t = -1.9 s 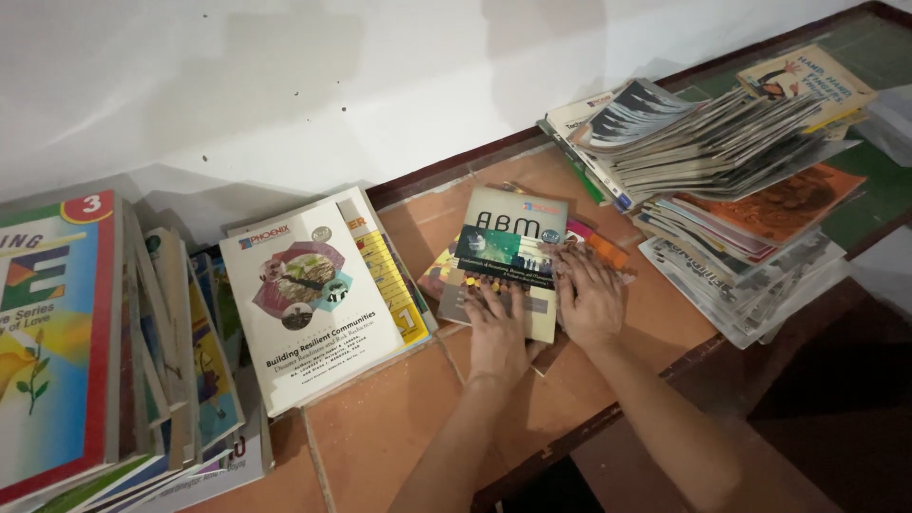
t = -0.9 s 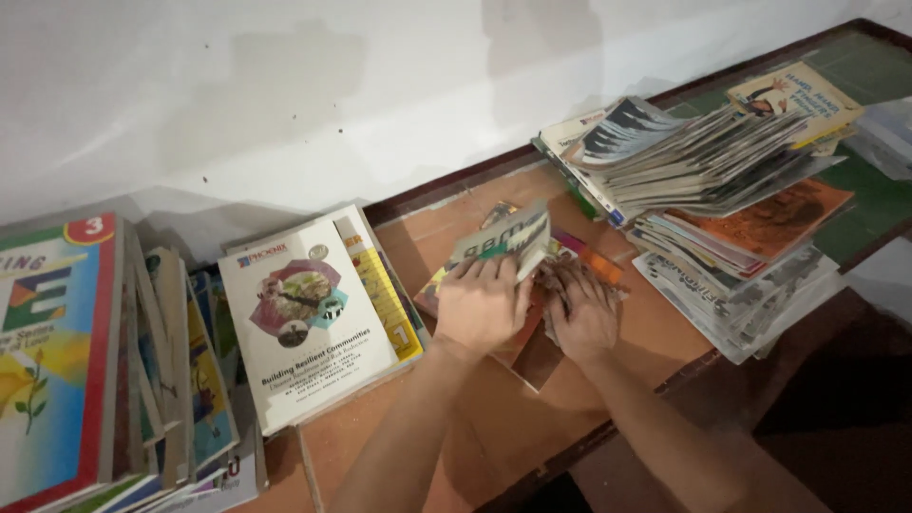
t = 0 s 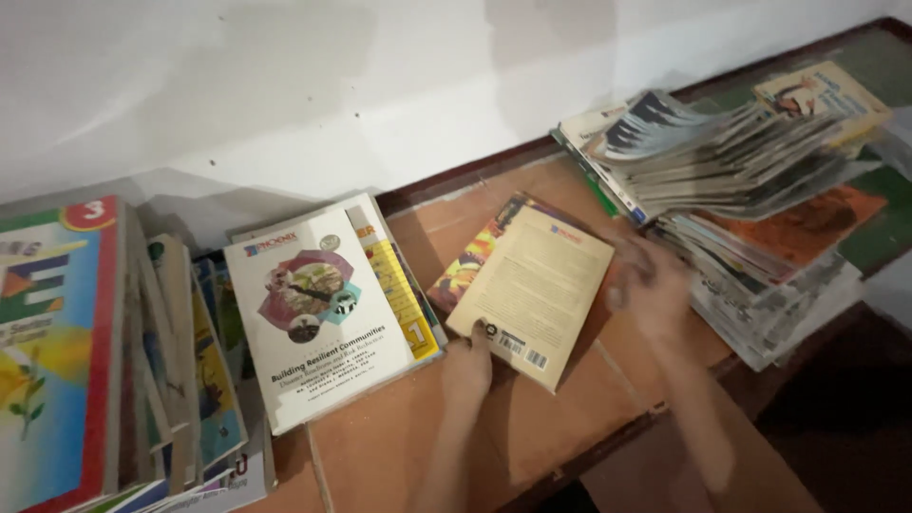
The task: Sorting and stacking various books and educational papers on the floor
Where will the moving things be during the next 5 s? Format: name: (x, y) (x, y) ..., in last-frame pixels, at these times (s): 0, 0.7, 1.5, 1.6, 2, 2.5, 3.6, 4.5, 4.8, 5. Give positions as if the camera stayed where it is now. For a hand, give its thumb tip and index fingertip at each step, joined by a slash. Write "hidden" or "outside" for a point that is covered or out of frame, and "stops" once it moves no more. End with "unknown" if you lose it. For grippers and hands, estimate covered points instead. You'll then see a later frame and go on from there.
grey ABM textbook: (533, 294) (522, 296) (523, 297) (528, 297) (527, 296) (522, 295) (408, 190) (313, 313) stops
pinkish-grey wiping cloth: (631, 266) (541, 228) (570, 244) (534, 269) (539, 235) (591, 253) (604, 269) stops
left hand: (482, 323)/(483, 352) (477, 332)/(476, 349) (477, 327)/(463, 353) (477, 328)/(459, 353) (475, 324)/(462, 352) (476, 321)/(478, 354) (365, 264)/(386, 219) (367, 367)/(363, 352) (368, 368)/(364, 351) (371, 373)/(366, 354)
right hand: (623, 267)/(626, 240) (518, 240)/(520, 220) (546, 258)/(548, 236) (513, 283)/(508, 262) (523, 255)/(525, 237) (579, 255)/(584, 235) (598, 271)/(606, 253) stops

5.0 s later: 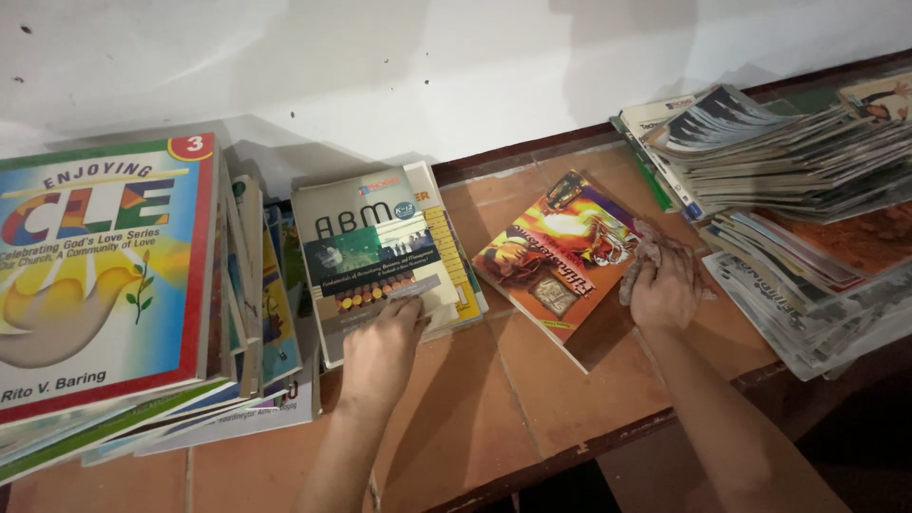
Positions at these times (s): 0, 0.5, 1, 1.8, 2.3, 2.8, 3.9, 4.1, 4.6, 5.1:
colorful El Filibusterismo book: (561, 256) (561, 256) (561, 256) (557, 247) (557, 261) (554, 261) (600, 265) (616, 270) (603, 277) (587, 304)
pinkish-grey wiping cloth: (651, 261) (652, 261) (652, 260) (645, 222) (587, 197) (566, 200) (678, 307) (679, 345) (661, 260) (657, 295)
left hand: (420, 325)/(417, 308) (427, 335)/(419, 315) (431, 336)/(420, 315) (569, 333)/(559, 317) (565, 331)/(558, 317) (563, 326)/(558, 316) (543, 301)/(544, 289) (566, 274)/(545, 257) (669, 353)/(655, 312) (613, 369)/(609, 361)
right hand: (650, 261)/(659, 246) (650, 262)/(659, 248) (651, 261)/(659, 248) (632, 225)/(644, 205) (581, 198)/(584, 185) (549, 206)/(544, 205) (674, 314)/(688, 319) (682, 347)/(688, 342) (657, 264)/(663, 246) (640, 312)/(650, 285)

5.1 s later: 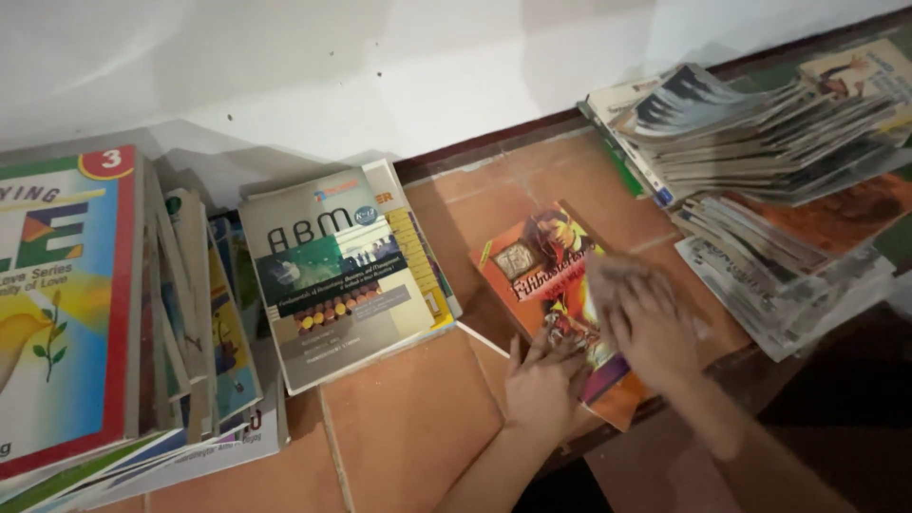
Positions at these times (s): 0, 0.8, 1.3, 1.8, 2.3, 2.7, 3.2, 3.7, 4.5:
colorful El Filibusterismo book: (559, 299) (553, 305) (559, 298) (551, 295) (571, 278) (584, 268) (614, 313) (589, 299) (355, 266)
pinkish-grey wiping cloth: (627, 289) (548, 225) (615, 288) (619, 286) (716, 294) (681, 271) (637, 242) (594, 213) (453, 205)
left hand: (588, 370)/(584, 361) (581, 372)/(578, 353) (610, 387)/(580, 354) (605, 367)/(595, 323) (611, 335)/(610, 306) (621, 324)/(622, 300) (594, 414)/(601, 384) (535, 387)/(542, 346) (296, 319)/(273, 291)
right hand: (612, 308)/(620, 279) (539, 227)/(537, 207) (611, 303)/(618, 276) (619, 294)/(622, 276) (735, 301)/(731, 283) (693, 284)/(684, 270) (628, 291)/(616, 282) (606, 238)/(590, 237) (429, 196)/(455, 196)

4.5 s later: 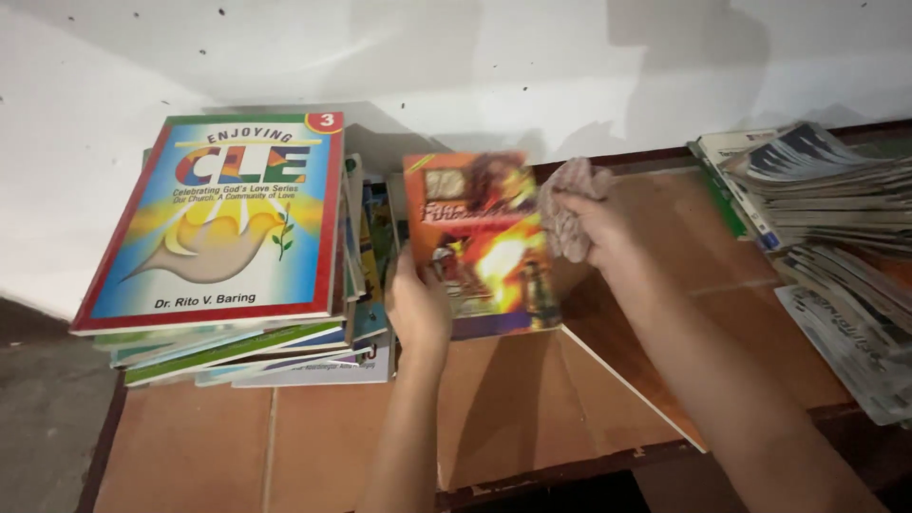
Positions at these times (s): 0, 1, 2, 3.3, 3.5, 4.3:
brown and orange textbook: (634, 346) (634, 346) (652, 334) (659, 330) stops
pinkish-grey wiping cloth: (573, 208) (542, 214) (693, 323) (665, 307) (649, 309) (731, 306)
left hand: (430, 273)/(417, 246) (423, 264)/(418, 265) (593, 345)/(587, 330) (585, 333)/(579, 323) (583, 334)/(581, 324) (628, 305)/(652, 278)
right hand: (556, 196)/(574, 202) (527, 239)/(541, 222) (660, 326)/(674, 303) (636, 327)/(649, 307) (634, 337)/(640, 306) (728, 324)/(744, 312)

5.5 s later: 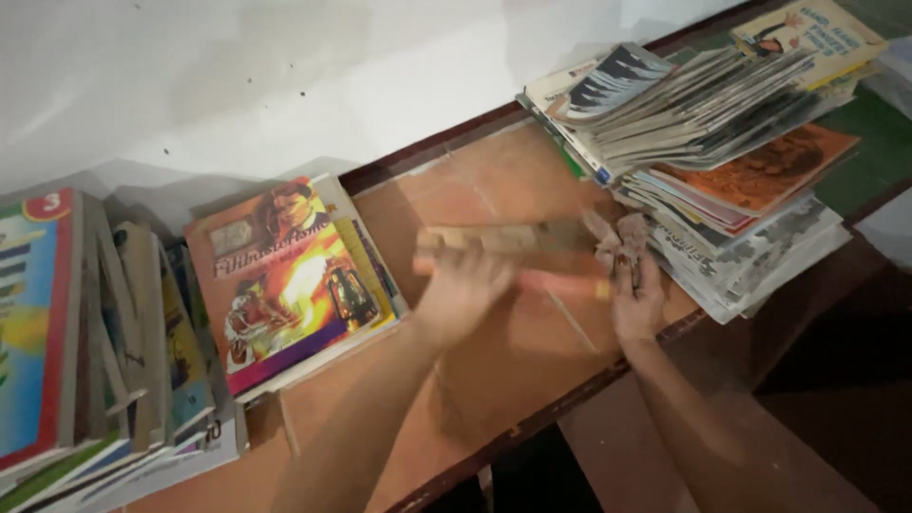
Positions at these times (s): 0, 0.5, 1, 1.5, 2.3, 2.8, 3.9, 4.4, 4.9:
brown and orange textbook: (516, 259) (511, 297) (506, 292) (511, 291) (520, 292) (528, 277) (523, 280) (520, 276) (530, 269)
pinkish-grey wiping cloth: (620, 239) (584, 261) (532, 275) (458, 256) (589, 264) (570, 294) (499, 223) (573, 244) (579, 248)
left hand: (496, 274)/(504, 262) (470, 336)/(456, 314) (464, 343)/(453, 328) (465, 344)/(455, 329) (467, 322)/(464, 303) (501, 314)/(502, 293) (515, 361)/(496, 331) (536, 352)/(492, 311) (526, 310)/(495, 285)
right hand: (619, 258)/(631, 244) (582, 279)/(591, 260) (515, 312)/(509, 289) (433, 290)/(432, 268) (556, 273)/(569, 253) (531, 324)/(536, 292) (467, 243)/(470, 222) (550, 265)/(556, 235) (557, 259)/(565, 238)

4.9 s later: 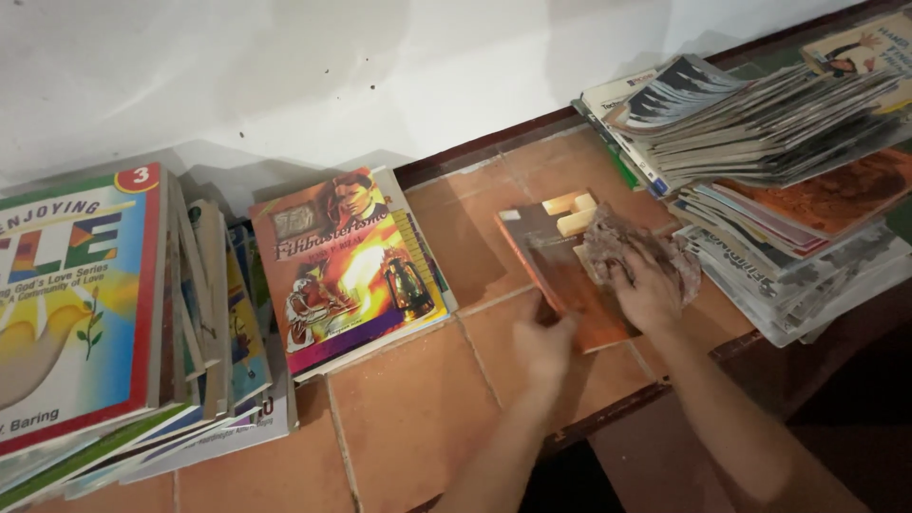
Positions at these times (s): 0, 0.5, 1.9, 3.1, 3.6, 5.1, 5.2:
brown and orange textbook: (581, 274) (580, 227) (337, 245) stops
pinkish-grey wiping cloth: (636, 256) (654, 263) (642, 264) (648, 272) (647, 273) (746, 247) (713, 241)
bunch of booklets with blue-white patterned cover: (678, 93) (678, 93) (678, 93) (709, 85) (703, 87) (585, 266) (590, 274)
left hand: (580, 314)/(549, 286) (549, 278)/(540, 253) (428, 293)/(400, 255) (659, 135)/(665, 112) (651, 131)/(652, 133) (542, 327)/(541, 315) (555, 341)/(550, 329)
right hand: (613, 266)/(620, 246) (626, 267)/(629, 251) (618, 272)/(621, 250) (613, 280)/(619, 258) (611, 286)/(618, 262) (762, 252)/(762, 232) (721, 242)/(717, 227)

